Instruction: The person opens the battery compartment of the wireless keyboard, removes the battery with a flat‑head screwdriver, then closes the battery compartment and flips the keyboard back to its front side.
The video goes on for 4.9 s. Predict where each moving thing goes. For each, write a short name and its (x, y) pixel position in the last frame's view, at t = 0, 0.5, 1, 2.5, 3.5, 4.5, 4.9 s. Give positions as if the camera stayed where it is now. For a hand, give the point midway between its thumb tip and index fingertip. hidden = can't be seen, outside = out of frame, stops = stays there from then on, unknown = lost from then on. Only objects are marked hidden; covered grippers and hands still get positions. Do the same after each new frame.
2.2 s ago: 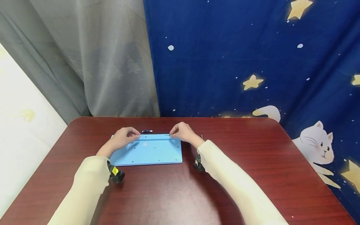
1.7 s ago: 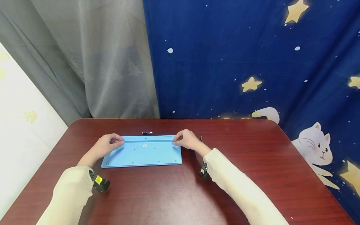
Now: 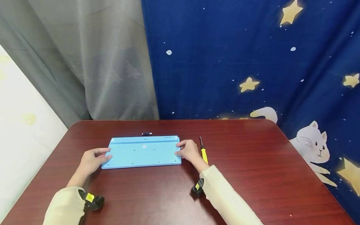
light blue wireless keyboard: (143, 151) (143, 151) (143, 151) (143, 144) (144, 138) (148, 136) (151, 134)
left hand: (107, 154) (106, 154) (105, 151) (101, 141) (98, 138) (109, 136) (117, 128)
right hand: (172, 151) (172, 150) (173, 149) (172, 148) (156, 149) (146, 149) (152, 144)

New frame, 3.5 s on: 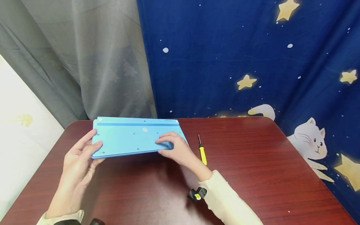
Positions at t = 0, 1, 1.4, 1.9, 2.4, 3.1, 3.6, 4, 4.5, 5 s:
light blue wireless keyboard: (141, 136) (145, 134) (148, 132) (145, 131) (142, 126) (151, 128) (153, 129) (158, 129) (162, 128) (165, 126)
left hand: (95, 137) (106, 135) (114, 127) (113, 124) (118, 108) (134, 106) (143, 113) (145, 122) (142, 132) (136, 139)
right hand: (153, 147) (143, 148) (149, 143) (149, 142) (151, 136) (157, 136) (159, 131) (163, 130) (168, 126) (171, 125)

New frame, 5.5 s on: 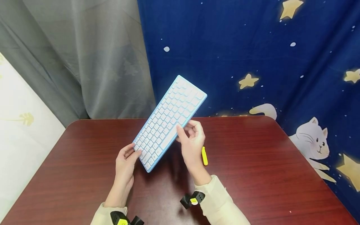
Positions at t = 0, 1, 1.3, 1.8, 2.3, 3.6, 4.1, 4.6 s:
light blue wireless keyboard: (168, 124) (169, 125) (164, 125) (154, 126) (154, 131) (149, 148) (150, 151) (150, 153)
left hand: (134, 148) (130, 147) (126, 148) (113, 147) (111, 147) (104, 148) (107, 148) (109, 147)
right hand: (177, 124) (178, 125) (180, 123) (194, 111) (194, 106) (185, 134) (185, 142) (183, 147)

